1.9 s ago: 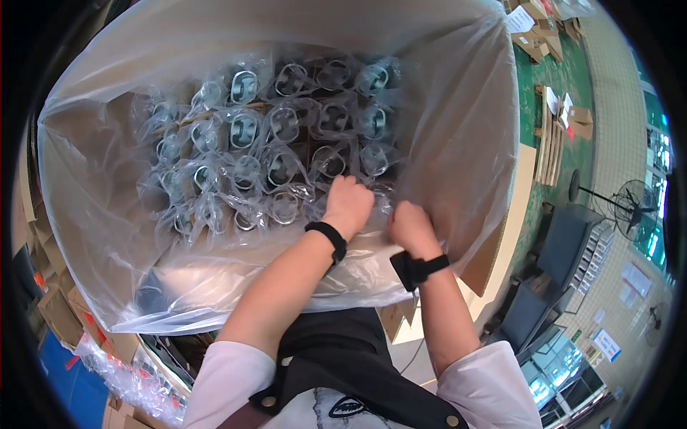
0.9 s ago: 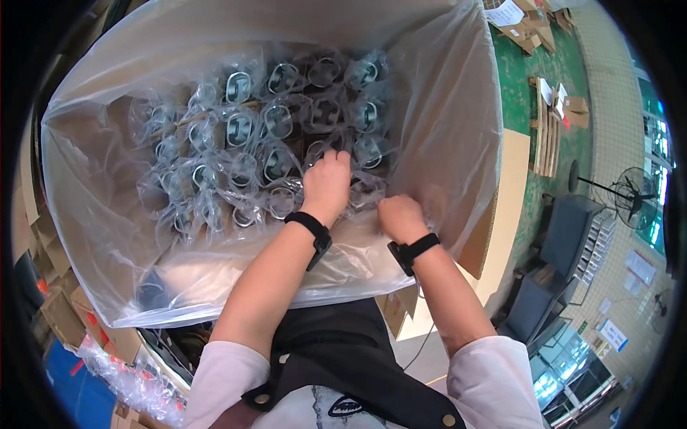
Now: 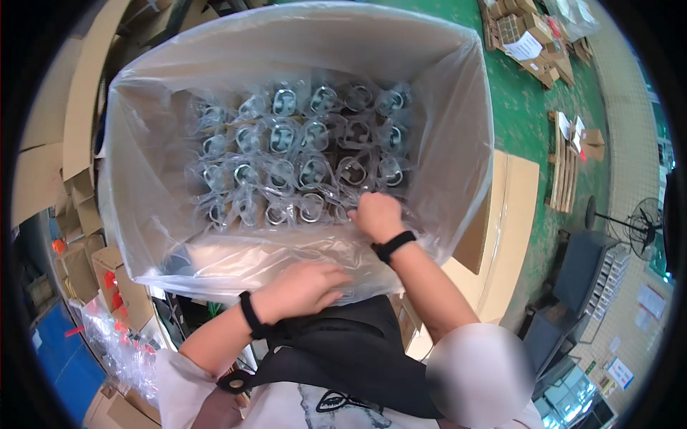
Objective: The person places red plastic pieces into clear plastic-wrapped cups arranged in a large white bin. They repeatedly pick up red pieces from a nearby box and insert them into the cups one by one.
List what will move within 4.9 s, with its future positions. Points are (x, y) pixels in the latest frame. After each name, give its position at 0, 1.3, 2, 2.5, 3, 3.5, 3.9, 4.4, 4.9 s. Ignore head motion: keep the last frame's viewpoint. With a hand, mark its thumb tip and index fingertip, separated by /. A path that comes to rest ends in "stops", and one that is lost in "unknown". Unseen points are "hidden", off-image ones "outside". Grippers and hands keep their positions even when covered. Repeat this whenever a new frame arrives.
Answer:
bunch of red plastic packets: hidden (134, 284) (138, 271) (138, 285) (105, 284) (113, 305) (114, 298) (116, 326) (128, 334)
left hand: (337, 298)/(349, 281) (144, 326)/(139, 321) (150, 322)/(145, 315) (148, 321)/(143, 316) (125, 323)/(122, 317) (107, 305)/(103, 288) (111, 296)/(109, 282) (110, 327)/(108, 316) (121, 336)/(121, 321)
right hand: (367, 211)/(371, 210) (144, 290)/(131, 269) (142, 281)/(133, 263) (143, 289)/(141, 285) (103, 285)/(103, 279) (123, 315)/(100, 292) (122, 305)/(100, 292) (141, 278)/(133, 274) (158, 295)/(158, 279)

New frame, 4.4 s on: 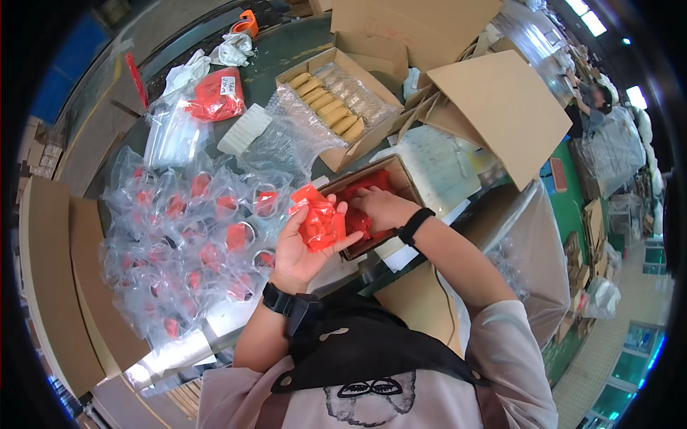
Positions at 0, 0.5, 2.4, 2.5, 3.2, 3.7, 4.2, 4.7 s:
bunch of red plastic packets: (319, 219) (312, 241) (510, 313) (505, 309) (505, 299) (497, 290) (498, 289) (501, 280)
red plastic packet: hidden hidden (521, 314) (521, 314) (516, 295) stops
left hand: (307, 206)/(323, 196) (295, 227)/(318, 219) (510, 306)/(509, 301) (512, 303)/(511, 300) (511, 300)/(507, 302) (504, 290)/(500, 290) (503, 290)/(500, 287) (508, 287)/(501, 284)
right hand: (371, 223)/(357, 204) (354, 248)/(356, 233) (521, 325)/(519, 323) (526, 324)/(524, 322) (516, 297)/(512, 296) (526, 286)/(526, 285) (511, 287)/(511, 283) (508, 292)/(506, 290)

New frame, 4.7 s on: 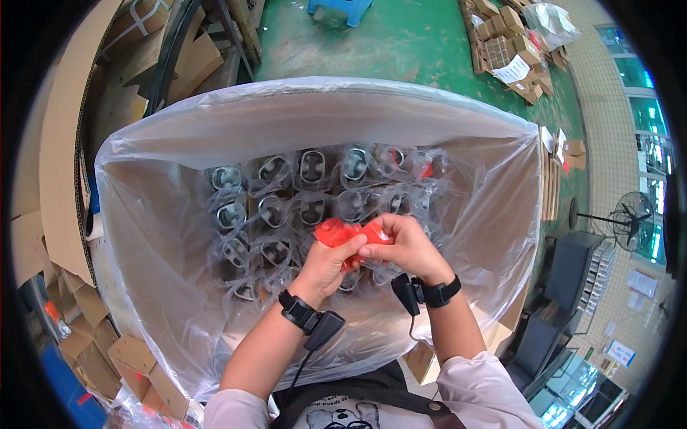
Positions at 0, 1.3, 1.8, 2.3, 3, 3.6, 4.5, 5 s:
bunch of red plastic packets: (338, 236) (262, 248) (262, 260) (239, 257) (244, 262) (254, 280) (279, 277) (321, 274)
red plastic packet: (375, 233) (351, 177) stops
red plastic packet: hidden (299, 234) (275, 167) stops
red plastic packet: hidden hidden hidden (259, 226) (226, 174) stops
red plastic packet: hidden hidden hidden hidden (248, 236) (229, 217) stops
red plastic packet: hidden hidden hidden hidden hidden (270, 248) (275, 211) (275, 211)
left hand: (359, 235)/(352, 230) (273, 242)/(274, 230) (265, 251)/(276, 244) (232, 244)/(244, 232) (238, 250)/(248, 246) (253, 269)/(256, 260) (278, 265)/(285, 256) (323, 262)/(326, 252)
right hand: (363, 249)/(364, 238) (288, 245)/(294, 242) (252, 233)/(260, 229) (235, 241)/(252, 232) (224, 223)/(231, 215) (265, 247)/(267, 243) (323, 222)/(334, 216) (396, 210)/(395, 212)

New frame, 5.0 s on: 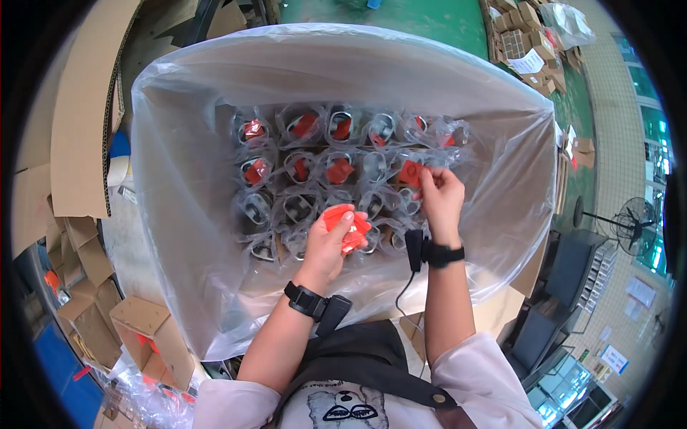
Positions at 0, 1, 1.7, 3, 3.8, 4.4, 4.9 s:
bunch of red plastic packets: (347, 227) (391, 231) (413, 230) (412, 247) (381, 247) (350, 240) hidden
red plastic packet: (410, 173) (378, 172) stops
red plastic packet: hidden (424, 210) (419, 164) stops
red plastic packet: hidden hidden (416, 224) (450, 169) stops
red plastic packet: hidden hidden hidden hidden hidden (374, 215) (341, 205)
left hand: (350, 215)/(352, 206) (412, 227)/(401, 226) (428, 228)/(419, 224) (419, 247)/(418, 241) (390, 244)/(384, 239) (349, 241)/(344, 236) (331, 244)/(332, 238)
right hand: (422, 169)/(420, 173) (433, 202)/(425, 205) (440, 219)/(433, 222) (460, 215)/(459, 214) (399, 250)/(397, 246) (383, 220)/(385, 215) (345, 212)/(349, 211)

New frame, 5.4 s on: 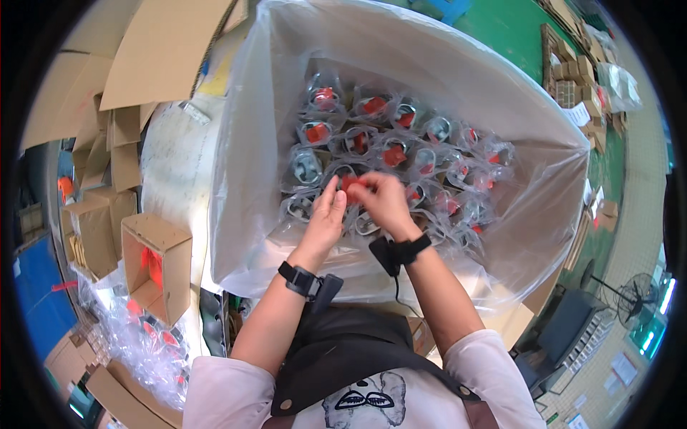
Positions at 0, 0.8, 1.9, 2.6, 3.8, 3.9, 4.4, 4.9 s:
bunch of red plastic packets: hidden hidden hidden (140, 262) (150, 257) (148, 258) (134, 274) (128, 288)
left hand: (342, 196)/(347, 185) (159, 242)/(151, 248) (203, 250)/(201, 238) (142, 267)/(140, 248) (148, 259)/(151, 245) (145, 259)/(149, 244) (128, 265)/(131, 250) (109, 290)/(115, 265)
right hand: (352, 190)/(354, 187) (355, 204)/(357, 191) (201, 263)/(164, 235) (128, 265)/(134, 236) (134, 256)/(135, 253) (133, 260)/(134, 254) (120, 276)/(120, 263) (138, 290)/(130, 267)

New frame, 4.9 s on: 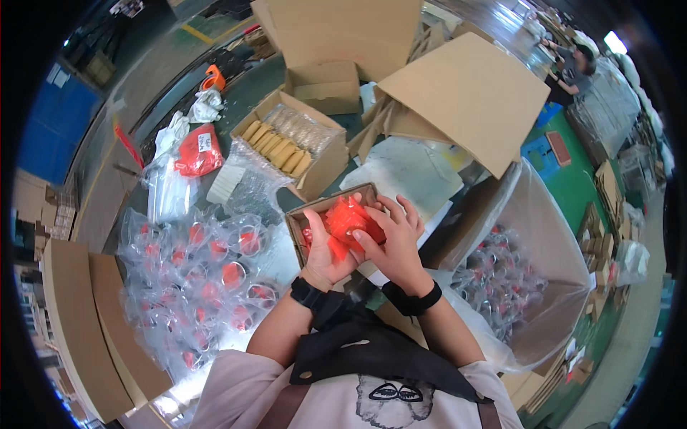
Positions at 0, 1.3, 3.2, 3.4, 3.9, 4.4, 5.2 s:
bunch of red plastic packets: (350, 224) (460, 304) (461, 314) (464, 316) (469, 318) (479, 321) (488, 331)
red plastic packet: hidden hidden (450, 329) (454, 334) (456, 296) stops
left hand: (316, 206)/(359, 198) (468, 300)/(467, 298) (472, 315)/(467, 312) (475, 316)/(470, 316) (478, 318)/(472, 314) (488, 321)/(483, 319) (496, 336)/(490, 330)
right hand: (361, 234)/(369, 212) (478, 283)/(471, 284) (478, 315)/(474, 317) (483, 324)/(482, 324) (482, 320)/(480, 319) (493, 319)/(497, 317) (499, 330)/(498, 328)

